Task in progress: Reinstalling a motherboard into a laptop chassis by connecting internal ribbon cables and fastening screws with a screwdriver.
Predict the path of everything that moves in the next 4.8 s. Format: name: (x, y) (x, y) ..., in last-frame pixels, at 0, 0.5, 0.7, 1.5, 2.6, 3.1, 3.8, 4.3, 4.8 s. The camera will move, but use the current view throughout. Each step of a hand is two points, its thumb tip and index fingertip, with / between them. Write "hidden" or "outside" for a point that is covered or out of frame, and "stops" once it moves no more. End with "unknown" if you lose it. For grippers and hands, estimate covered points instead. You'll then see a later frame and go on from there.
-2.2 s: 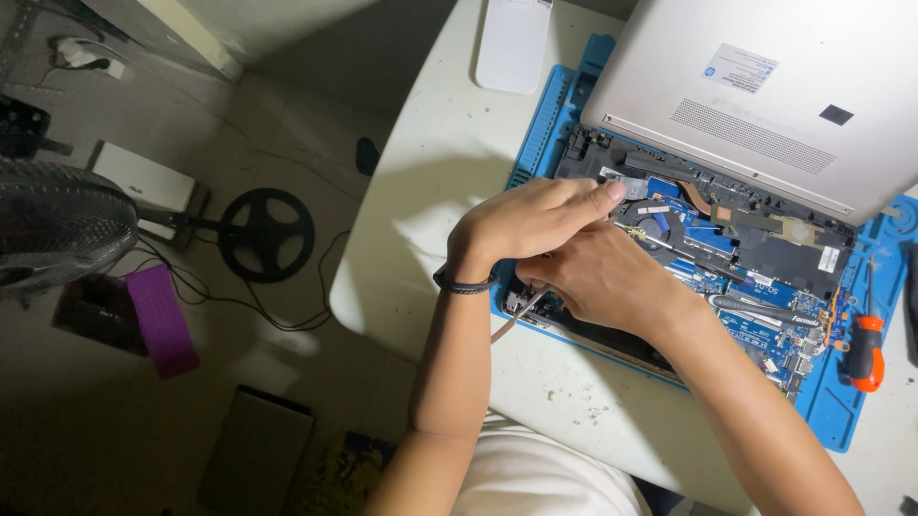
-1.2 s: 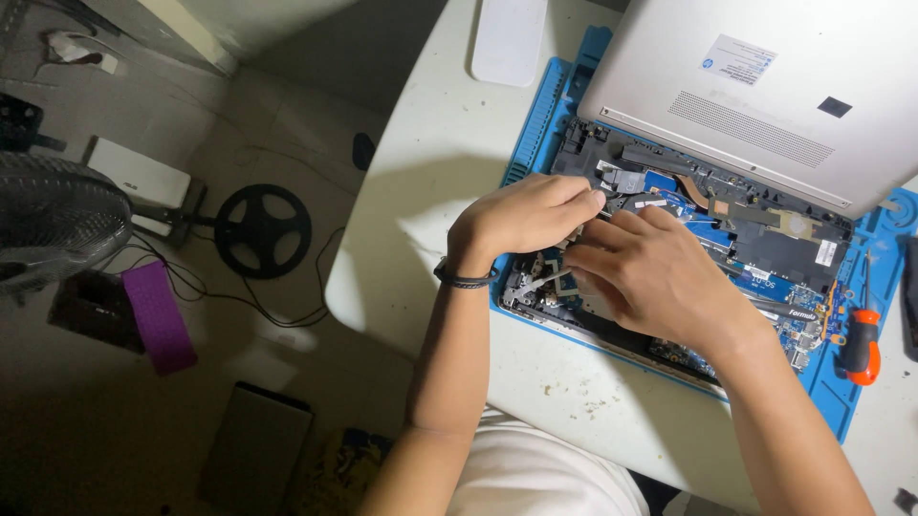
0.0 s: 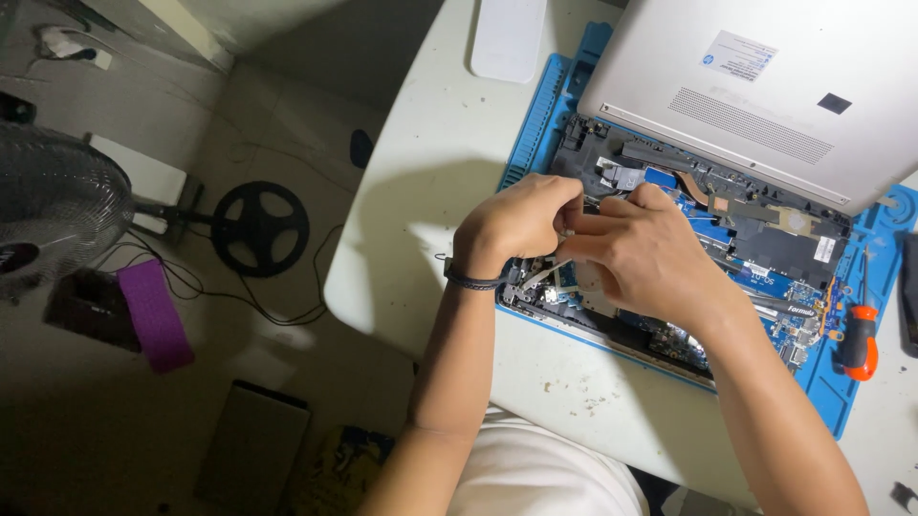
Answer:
flat metal pry tool: (558, 265) (559, 262) (560, 263) hidden (626, 262) (640, 294) hidden hidden (683, 323)
small blue circuit board: (567, 277) (567, 277) (567, 277) (567, 277) (567, 277) (567, 277) (567, 272) (541, 271) (542, 262)
left hand: (546, 223)/(569, 228) (547, 224)/(563, 227) (546, 223)/(568, 225) (541, 224)/(565, 229) (558, 228)/(569, 230) (562, 207)/(571, 206) (572, 187)/(574, 192) (573, 172)/(569, 177) (576, 172)/(570, 181)
right hand: (587, 247)/(577, 266) (583, 249)/(572, 264) (575, 246)/(567, 265) (576, 260)/(581, 285) (671, 289)/(668, 284) (645, 292)/(655, 300) (566, 279)/(567, 251) (545, 252)/(542, 233) (535, 269)/(536, 229)

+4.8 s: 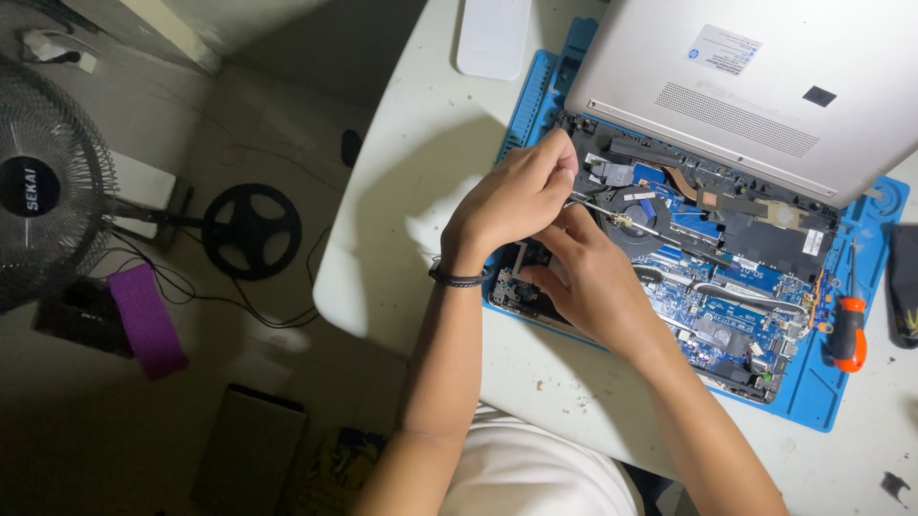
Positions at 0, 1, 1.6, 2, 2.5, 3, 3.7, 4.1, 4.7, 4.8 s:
black precision screwdriver with blue cap: (671, 242) (671, 242) (671, 242) (671, 242) (671, 242) (671, 242) (671, 242) (671, 242) (685, 243) (690, 240)
left hand: (564, 170)/(558, 179) (572, 185)/(568, 197) (567, 182)/(565, 195) (565, 183)/(563, 195) (564, 179)/(562, 185) (566, 182)/(557, 200) (562, 188)/(554, 208) (568, 185)/(554, 210) (651, 213)/(649, 202) (654, 237)/(658, 207)
right hand: (525, 268)/(525, 229) (537, 273)/(539, 244) (531, 275)/(540, 240) (545, 272)/(537, 251) (548, 283)/(545, 245) (517, 285)/(522, 275) (552, 278)/(545, 275) (562, 296)/(555, 289) (695, 250)/(696, 238) (699, 247)/(702, 239)

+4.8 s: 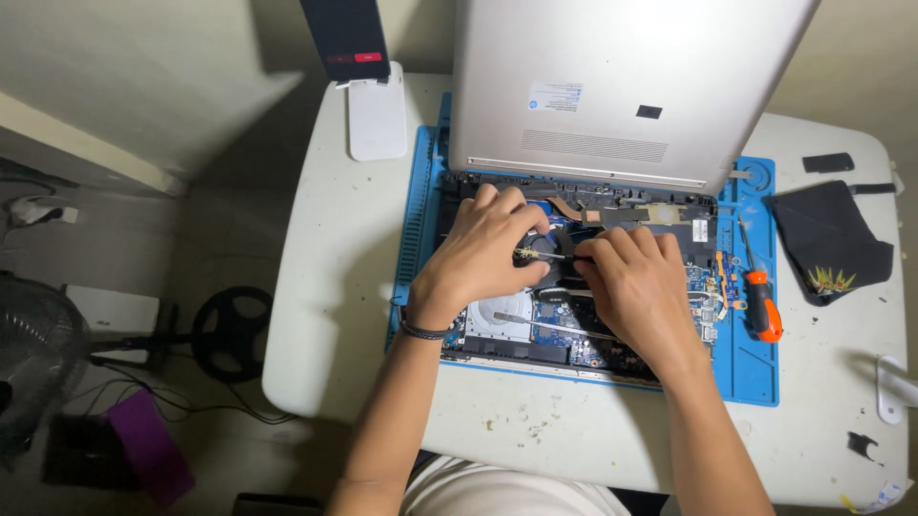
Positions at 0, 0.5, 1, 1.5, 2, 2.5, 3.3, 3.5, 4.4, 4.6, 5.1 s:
black precision screwdriver with blue cap: (577, 258) (605, 253) (614, 251) (637, 246) (645, 245) (677, 251) (674, 251) (677, 252) (682, 253) stops
left hand: (538, 265)/(536, 237) (542, 269)/(544, 244) (563, 254)/(570, 239) (561, 240)/(575, 240) (559, 223)/(568, 223) (549, 231)/(560, 220) (550, 223)/(565, 223) (552, 226)/(569, 226) (559, 237)/(562, 230) (560, 239)/(561, 231) (555, 233)/(556, 233)
right hand: (585, 263)/(583, 255) (607, 251)/(609, 247) (625, 251)/(628, 240) (701, 247)/(700, 239) (723, 254)/(721, 251) (769, 260)/(766, 252) (765, 263)/(760, 258) (769, 263)/(764, 258) (767, 263)/(764, 260) (774, 263)/(771, 260) (777, 266)/(771, 266)

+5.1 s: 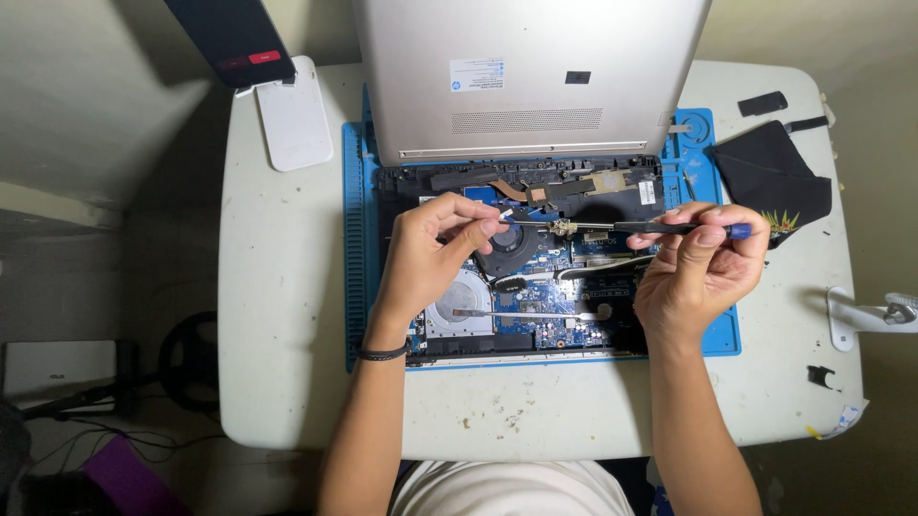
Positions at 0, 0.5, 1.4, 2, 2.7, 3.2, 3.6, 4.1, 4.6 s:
black precision screwdriver with blue cap: (627, 226) (629, 229) (604, 242) (443, 329) (395, 369) (388, 360) (383, 354) (376, 346) (363, 349)
left hand: (492, 223)/(493, 223) (491, 221)/(498, 215) (437, 195)/(464, 192) (392, 183)/(430, 183) (404, 189)/(443, 191) (404, 186)/(444, 190) (401, 185)/(443, 188) (380, 195)/(427, 194) (388, 188)/(431, 189)
right hand: (715, 227)/(712, 225) (717, 229)/(715, 226) (684, 241)/(692, 228) (477, 325)/(476, 300) (417, 372)/(383, 354) (359, 392)/(326, 411) (362, 369)/(331, 396) (412, 308)/(386, 318) (396, 319)/(371, 336)

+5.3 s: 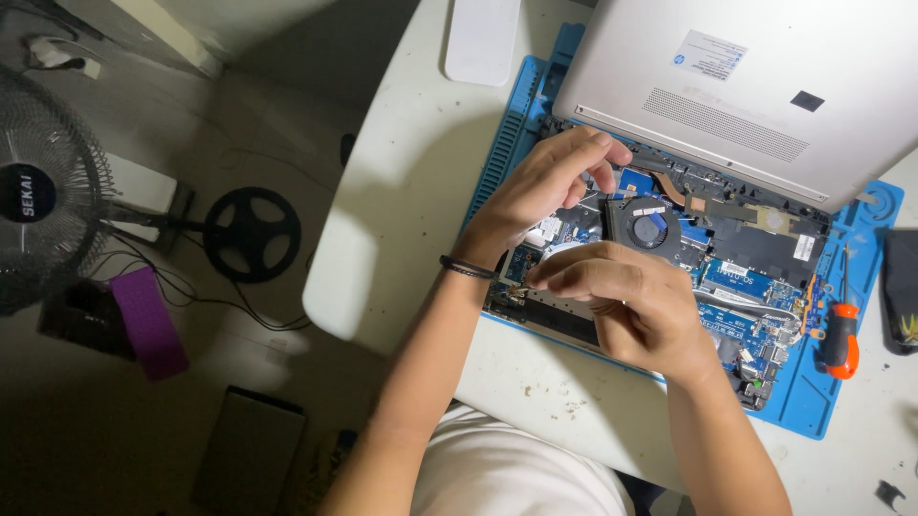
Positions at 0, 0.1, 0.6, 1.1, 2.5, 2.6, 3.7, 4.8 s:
right hand: (576, 273)/(548, 287) (566, 276)/(540, 289) (544, 292)/(518, 274) (516, 295)/(513, 276) (532, 291)/(544, 273) (546, 287)/(545, 258) (540, 289)/(532, 265) (527, 302)/(533, 288)

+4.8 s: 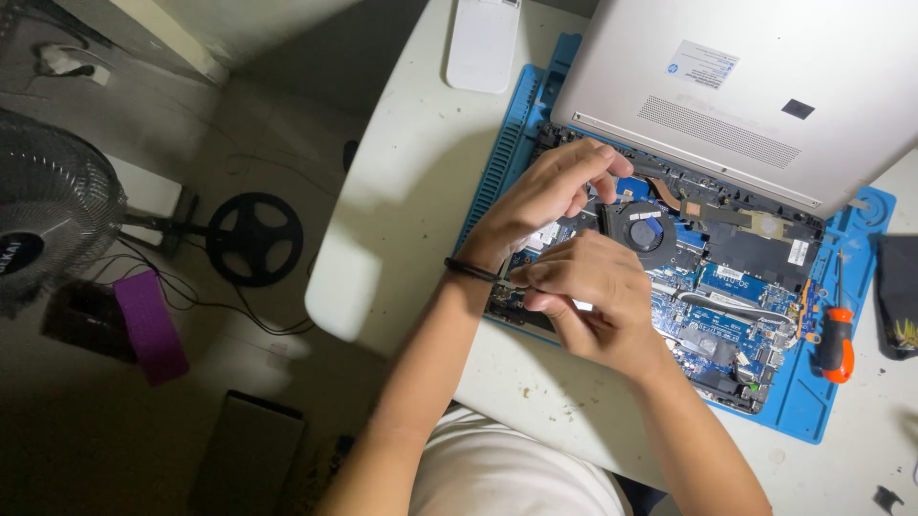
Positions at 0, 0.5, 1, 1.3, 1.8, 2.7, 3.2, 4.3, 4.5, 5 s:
black precision screwdriver with blue cap: (525, 288) (521, 284) (535, 284) (539, 279) (762, 243) (762, 248) (755, 250) (787, 259) (788, 254) (793, 254)
left hand: (606, 149)/(630, 167) (603, 146)/(626, 166) (606, 149)/(629, 168) (613, 153)/(630, 170) (651, 234)/(674, 235) (684, 242)/(691, 231) (686, 240)/(693, 227) (642, 172)/(646, 165) (649, 178)/(655, 172) (661, 184)/(673, 179)
right hand: (522, 299)/(528, 287) (519, 296)/(510, 264) (529, 289)/(523, 257) (530, 283)/(538, 261) (844, 242)/(875, 231) (837, 248)/(859, 242) (832, 247)/(846, 243) (895, 286)/(904, 299) stops

